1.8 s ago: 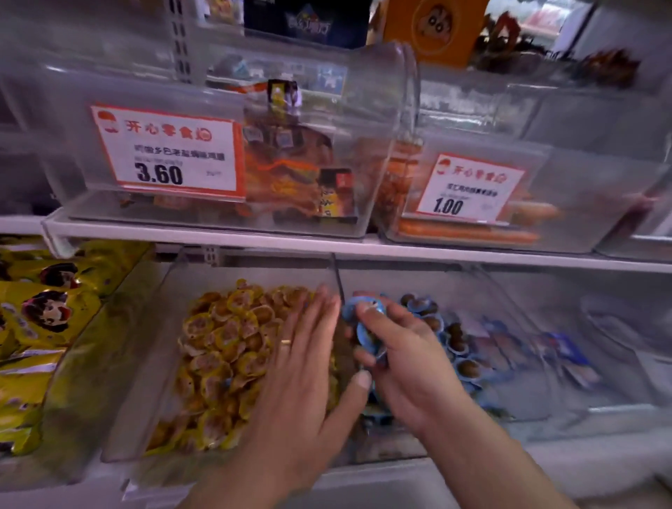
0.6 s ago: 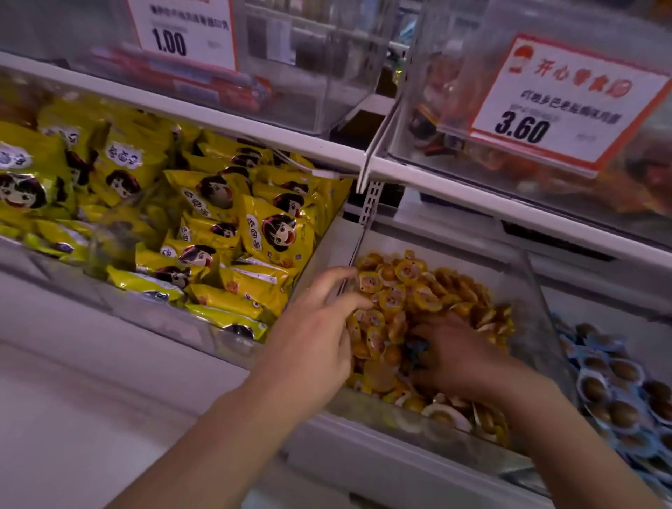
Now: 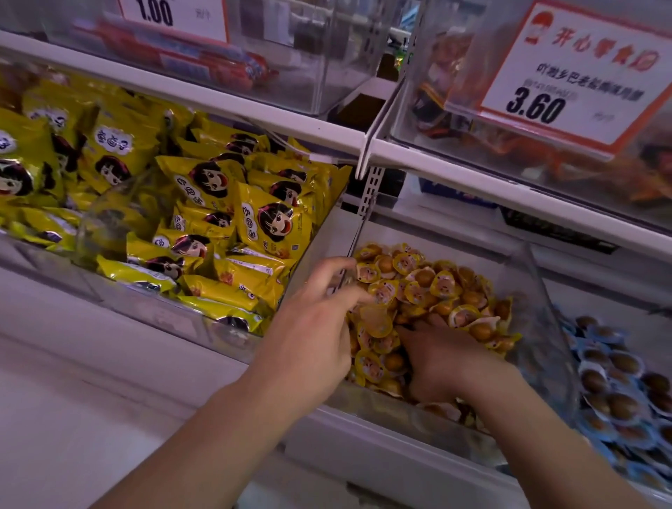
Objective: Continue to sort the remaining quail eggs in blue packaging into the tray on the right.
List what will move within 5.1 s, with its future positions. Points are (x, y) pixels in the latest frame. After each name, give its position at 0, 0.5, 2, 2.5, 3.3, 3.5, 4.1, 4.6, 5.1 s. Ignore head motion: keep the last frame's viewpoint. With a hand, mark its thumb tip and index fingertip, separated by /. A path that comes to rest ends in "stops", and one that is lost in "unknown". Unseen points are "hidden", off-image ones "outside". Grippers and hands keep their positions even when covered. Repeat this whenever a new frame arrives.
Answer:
blue quail egg pack: (408, 329) (404, 315) (405, 343) (511, 312) hidden hidden hidden hidden hidden
blue quail egg pack: hidden hidden (476, 323) (542, 337) hidden hidden hidden hidden hidden
blue quail egg pack: hidden hidden hidden hidden hidden hidden (381, 344) (427, 303) (392, 295)
left hand: (339, 319)/(377, 298) (376, 310)/(401, 295) (420, 366)/(406, 335) (555, 370)/(535, 269) (376, 303)/(396, 291) (340, 318)/(373, 301) (358, 312)/(380, 299) (420, 329)/(440, 277) (398, 301)/(402, 274)
right hand: (402, 385)/(388, 334) (378, 339)/(373, 320) (451, 325)/(437, 313) (527, 298)/(493, 293) (490, 326)/(464, 320) (386, 359)/(367, 336) (373, 365)/(377, 351) (415, 308)/(401, 305) (388, 376)/(378, 354)

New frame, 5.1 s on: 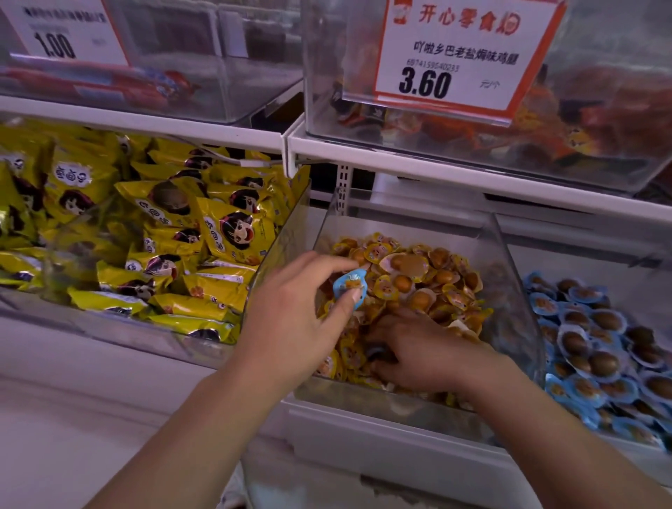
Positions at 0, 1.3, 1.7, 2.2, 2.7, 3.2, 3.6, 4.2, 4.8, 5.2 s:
blue quail egg pack: (350, 287) (305, 250) (289, 251) (292, 255) (312, 258) (349, 275) (457, 292) hidden hidden hidden
blue quail egg pack: hidden (307, 271) (289, 273) (290, 278) (308, 281) (342, 296) (451, 311) hidden hidden hidden
left hand: (356, 292)/(357, 264) (330, 251)/(324, 234) (313, 251)/(306, 235) (315, 256)/(309, 239) (337, 260)/(328, 241) (373, 283)/(367, 262) (480, 311)/(463, 262) (500, 376)/(483, 327) (397, 361)/(420, 311) (422, 356)/(435, 332)
right hand: (369, 366)/(360, 346) (357, 339)/(350, 379) (363, 310)/(334, 298) (349, 349)/(318, 320) (347, 379)/(349, 355) (388, 317)/(386, 305) (482, 268)/(445, 269) (579, 357)/(578, 347) (522, 314)/(521, 281) (518, 318)/(521, 281)

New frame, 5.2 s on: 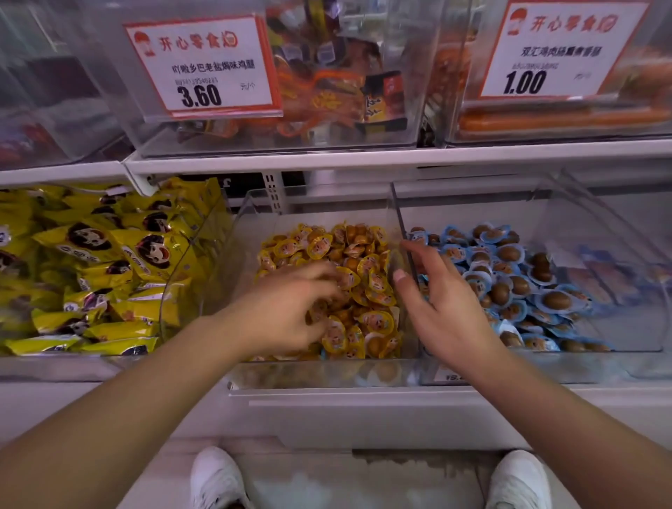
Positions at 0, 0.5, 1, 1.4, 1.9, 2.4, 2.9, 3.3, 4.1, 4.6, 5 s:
blue quail egg pack: (337, 347) (337, 347) (340, 344) (342, 342) (327, 255) (446, 256) hidden hidden hidden hidden hidden
left hand: (334, 324)/(348, 301) (341, 344)/(341, 332) (380, 361)/(353, 355) (350, 353)/(336, 332) (350, 251)/(351, 245) (361, 262)/(377, 257) (374, 360)/(376, 306) (365, 351)/(366, 334) (412, 237)/(416, 221) (220, 304)/(234, 276) (229, 317)/(238, 268)
right hand: (400, 270)/(404, 238) (400, 271)/(405, 238) (398, 271)/(404, 237) (397, 271)/(404, 235) (417, 246)/(406, 221) (463, 250)/(444, 245) (440, 274)/(427, 265) (434, 276)/(423, 267) (560, 245)/(537, 251) (379, 271)/(344, 269) (283, 348)/(253, 321)

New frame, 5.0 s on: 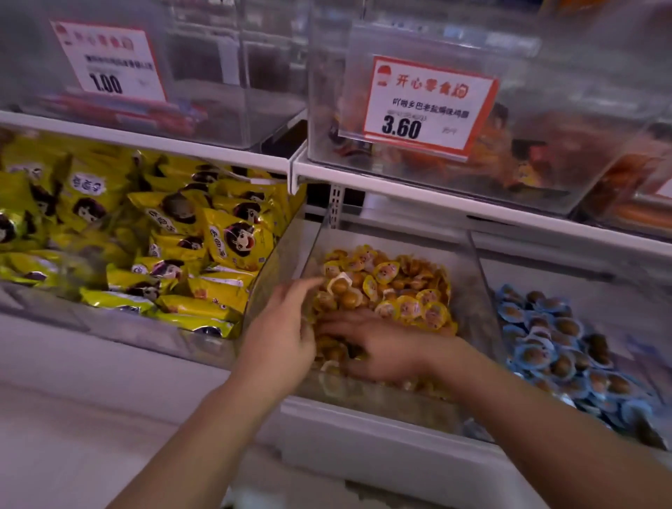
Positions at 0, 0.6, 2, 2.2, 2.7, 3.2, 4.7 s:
blue quail egg pack: hidden hidden (310, 274) (310, 272) (301, 268) (302, 269) (299, 263)
left hand: (304, 321)/(327, 276) (301, 324)/(325, 277) (320, 279)/(325, 260) (321, 276)/(325, 256) (319, 266)/(320, 248) (319, 267)/(321, 247) (316, 260)/(317, 242)
right hand: (341, 363)/(313, 329) (400, 376)/(392, 353) (337, 308)/(335, 328) (357, 296)/(339, 299) (346, 342)/(334, 322) (330, 322)/(326, 282) (402, 279)/(417, 272)

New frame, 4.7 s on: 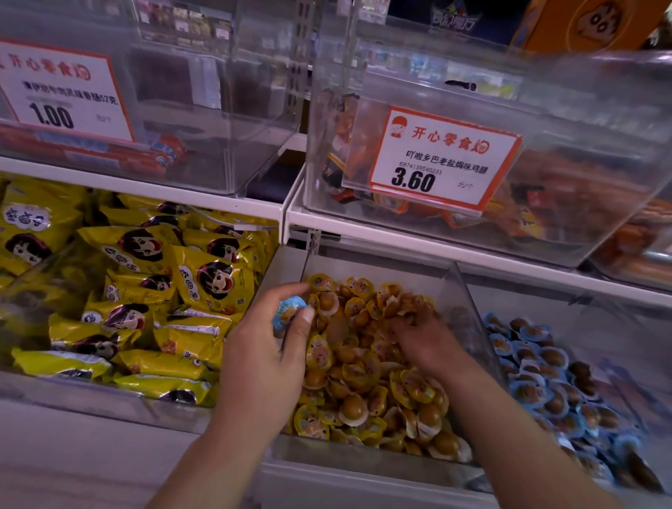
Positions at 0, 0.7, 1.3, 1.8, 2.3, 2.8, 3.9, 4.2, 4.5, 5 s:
blue quail egg pack: (289, 314) (283, 316) (279, 314) (277, 314) (279, 314) (285, 315) (345, 324) (335, 332) (295, 326) (283, 323)
handful of yellow quail egg packs: hidden (374, 319) (362, 330) hidden hidden hidden hidden hidden hidden hidden
left hand: (308, 310)/(308, 290) (299, 307)/(297, 289) (297, 304)/(296, 289) (295, 304)/(292, 286) (298, 304)/(296, 287) (304, 308)/(304, 289) (354, 328)/(360, 301) (353, 329)/(361, 312) (316, 318)/(329, 300) (300, 319)/(308, 296)
right hand: (393, 315)/(405, 305) (377, 294)/(346, 312) (368, 279)/(337, 311) (338, 392)/(330, 338) (376, 354)/(370, 335) (344, 323)/(340, 321) (347, 357)/(358, 361) (386, 346)/(395, 350) (348, 360)/(349, 355) (379, 357)/(379, 356)

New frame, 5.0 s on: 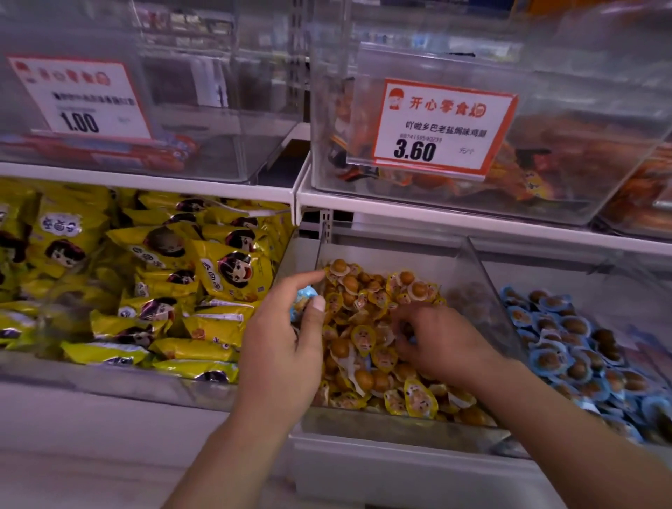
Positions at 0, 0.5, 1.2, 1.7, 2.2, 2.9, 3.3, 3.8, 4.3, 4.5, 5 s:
blue quail egg pack: (302, 302) (319, 302) (474, 340) (559, 310) hidden hidden hidden hidden hidden hidden hidden
blue quail egg pack: hidden (363, 355) (456, 320) (547, 287) hidden hidden hidden hidden hidden hidden hidden
pale blue quail egg pack: hidden hidden hidden hidden hidden hidden hidden hidden (394, 284) (356, 297) (343, 302)
left hand: (317, 298)/(324, 275) (330, 300)/(339, 278) (461, 304)/(464, 272) (481, 285)/(494, 266) (454, 322)/(447, 300) (413, 361)/(377, 354) (445, 322)/(436, 309) (415, 335)/(407, 321) (409, 294)/(383, 282) (375, 307)/(343, 302) (359, 308)/(329, 306)
right hand: (397, 333)/(397, 333) (348, 361)/(359, 349) (465, 286)/(425, 294) (554, 252)/(537, 272) (558, 294)/(541, 291) (501, 312)/(485, 281) (498, 314)/(486, 285) (511, 314)/(486, 282) (517, 304)/(505, 280) (416, 293)/(406, 284) (376, 281)/(362, 293)

